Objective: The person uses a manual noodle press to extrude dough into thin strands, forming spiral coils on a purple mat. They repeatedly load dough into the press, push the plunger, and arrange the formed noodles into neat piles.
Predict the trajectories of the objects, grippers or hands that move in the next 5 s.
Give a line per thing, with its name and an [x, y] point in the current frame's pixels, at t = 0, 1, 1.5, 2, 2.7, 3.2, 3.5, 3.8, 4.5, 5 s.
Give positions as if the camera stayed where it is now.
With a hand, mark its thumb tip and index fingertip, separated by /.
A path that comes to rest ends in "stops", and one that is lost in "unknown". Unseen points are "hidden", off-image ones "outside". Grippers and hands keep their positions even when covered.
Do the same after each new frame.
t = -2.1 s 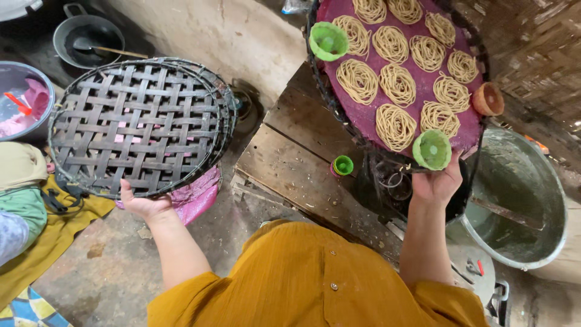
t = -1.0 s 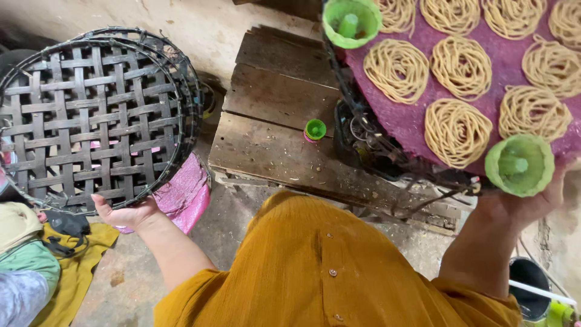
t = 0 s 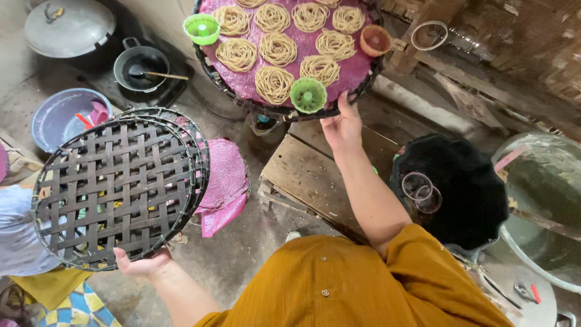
woven tray of noodle coils: [287, 41] [363, 90] [358, 92] [359, 98] stops
stack of black woven trays: [120, 191] [167, 146] [175, 152] [191, 125] [485, 89] outside outside [559, 116] [545, 122] [544, 120]
large metal basin: [540, 209] [540, 209] [540, 209] [540, 209] [540, 209] [540, 209] [540, 209] [540, 209] [540, 209] [572, 214]
pink plastic spatula: [508, 159] [508, 159] [508, 159] [508, 159] [580, 160] outside outside outside outside outside
left hand: [109, 247]/[109, 220] [155, 187]/[156, 167] [166, 188]/[166, 166] [176, 179]/[183, 156] [554, 99]/[554, 83] outside outside outside outside outside
right hand: [344, 88]/[345, 83] [384, 105]/[384, 103] [362, 115]/[366, 126] [357, 125]/[345, 137] outside outside outside outside outside outside

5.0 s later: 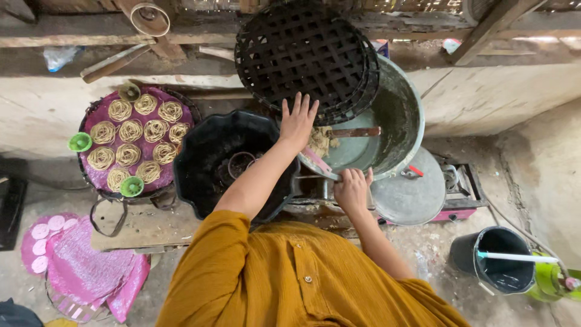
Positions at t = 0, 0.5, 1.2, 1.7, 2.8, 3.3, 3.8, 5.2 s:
stack of black woven trays: [305, 62] [308, 60] [307, 66] [302, 60] [304, 74] stops
single black woven tray: hidden hidden hidden hidden [251, 155] [240, 154] [226, 177] [226, 177]
round purple mat: [86, 262] [86, 262] [86, 262] [86, 262] [86, 262] [86, 262] [39, 268] [8, 280]
large metal basin: [368, 123] [359, 130] [366, 128] [359, 128] [354, 134] stops
left hand: [304, 126]/[319, 94] [300, 115]/[321, 86] [297, 114]/[314, 85] [298, 124]/[306, 101] [230, 233]/[234, 217] [111, 282]/[96, 275] [24, 303]/[17, 303] outside
right hand: [336, 179]/[339, 173] [381, 182]/[379, 175] [392, 165]/[397, 158] [398, 147]/[397, 141] [327, 146]/[323, 129] [277, 173]/[272, 155] [130, 269]/[121, 239] [130, 277]/[122, 235]

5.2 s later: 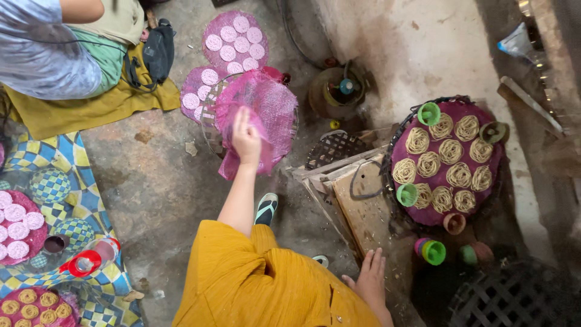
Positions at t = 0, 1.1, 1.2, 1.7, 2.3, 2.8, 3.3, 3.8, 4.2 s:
single black woven tray: [513, 298] [513, 298] [513, 298] [513, 298] outside outside outside [469, 325] [469, 325]
round purple mat: [257, 114] [462, 293] [461, 291] [462, 298] outside outside outside [456, 310] [457, 303]
left hand: [249, 117]/[248, 95] outside outside outside [454, 321]/[449, 294] outside [440, 316]/[451, 309] outside outside
right hand: [339, 271]/[371, 240] outside outside outside outside outside outside outside outside

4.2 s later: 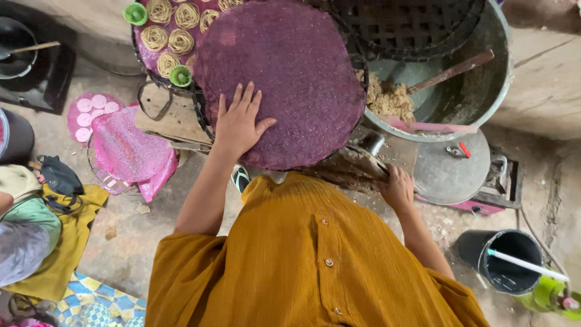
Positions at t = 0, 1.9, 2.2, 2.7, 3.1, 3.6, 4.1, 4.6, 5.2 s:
wooden spatula: [451, 72] [451, 72] [451, 72] [446, 88] [439, 98] [439, 109] [452, 111] [490, 75] [517, 58]
noodle press barrel with handles: [368, 153] [330, 71] [281, 6] [389, 10] outside [380, 9] [361, 55] [409, 79] [408, 67]
noodle press plunger with wooden handles: [359, 173] [511, 61] outside outside outside outside [450, 55] [448, 90] [413, 95]
left hand: [274, 121]/[257, 92] [349, 91]/[360, 52] [332, 42]/[327, 12] [390, 50]/[387, 22] [379, 43]/[376, 18] [371, 58]/[374, 31] [353, 95]/[354, 68] [395, 91]/[400, 61] [392, 66]/[386, 53]
right hand: [373, 176]/[382, 156] outside [422, 87]/[438, 61] [460, 91]/[452, 88] [439, 96]/[437, 94] [435, 108]/[434, 108] [480, 112]/[475, 105] [529, 75]/[506, 71] [513, 61]/[508, 47]

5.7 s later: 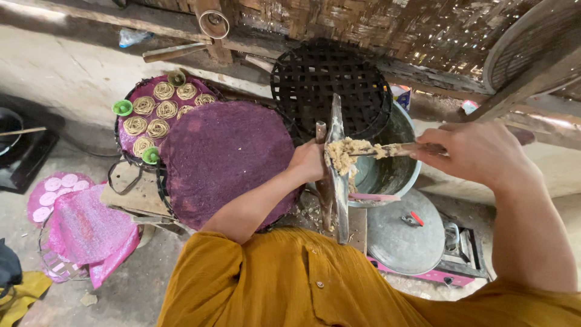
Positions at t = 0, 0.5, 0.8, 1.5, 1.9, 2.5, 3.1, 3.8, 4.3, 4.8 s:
wooden spatula: [427, 147] [430, 145] [422, 145] [384, 148] [420, 152] [428, 140] [401, 139] [372, 160] [366, 169] [370, 169]
noodle press barrel with handles: [339, 163] [323, 152] [333, 158] [315, 140] [328, 149] [323, 141] [334, 150] [333, 141] [327, 136] [337, 142]
noodle press plunger with wooden handles: [327, 182] [319, 176] [324, 180] [328, 177] [332, 177] [323, 169] [322, 176] [324, 171] [323, 171] [326, 174]
left hand: [333, 164]/[330, 153] [323, 153]/[319, 142] [327, 158]/[325, 149] [326, 139]/[328, 129] [325, 151]/[321, 142] [322, 142]/[318, 136] [332, 149]/[326, 142] [329, 147]/[323, 136] [327, 140]/[319, 131] [336, 149]/[327, 135]
right hand: [412, 157]/[423, 145] [419, 148]/[428, 141] [410, 150]/[419, 144] [392, 158]/[402, 150] [415, 156]/[423, 150] [418, 143]/[429, 137] [384, 151]/[398, 143] [379, 169]/[388, 163] [373, 176]/[381, 172] [373, 176]/[379, 171]

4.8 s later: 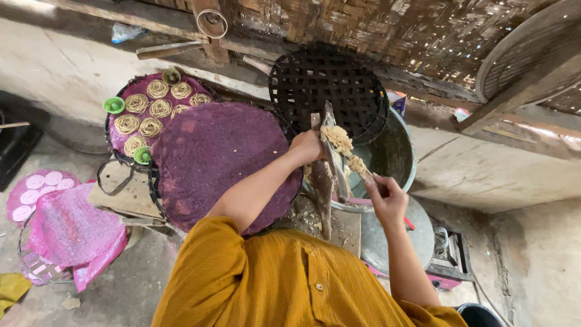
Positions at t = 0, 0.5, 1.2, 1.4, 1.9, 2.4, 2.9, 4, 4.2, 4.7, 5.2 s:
wooden spatula: [366, 175] [356, 191] [358, 194] stops
noodle press barrel with handles: [334, 147] [174, 123] [209, 195] [225, 176] [249, 178] [271, 199] [283, 182] [268, 190] [276, 192] [280, 178] [241, 191]
noodle press plunger with wooden handles: [322, 180] [252, 163] [283, 162] [285, 152] [265, 163] [331, 174] [306, 165] [291, 185] [304, 187] [300, 168] [257, 176]
left hand: [333, 155]/[323, 140] [202, 142]/[207, 123] [224, 207]/[219, 156] [236, 184]/[234, 160] [254, 191]/[250, 172] [223, 162]/[236, 82] [221, 96]/[247, 90] [184, 111]/[207, 121] [211, 118]/[229, 129] [208, 92]/[248, 84] [144, 112]/[183, 101]
right hand: [369, 182]/[375, 178] [341, 190]/[347, 181] [301, 177]/[274, 169] [283, 190]/[297, 130] [278, 208]/[281, 159] [374, 215]/[314, 220] [343, 190]/[316, 193] [348, 231]/[336, 222] [352, 232]/[340, 218] [342, 209]/[333, 200] [303, 202]/[299, 200]

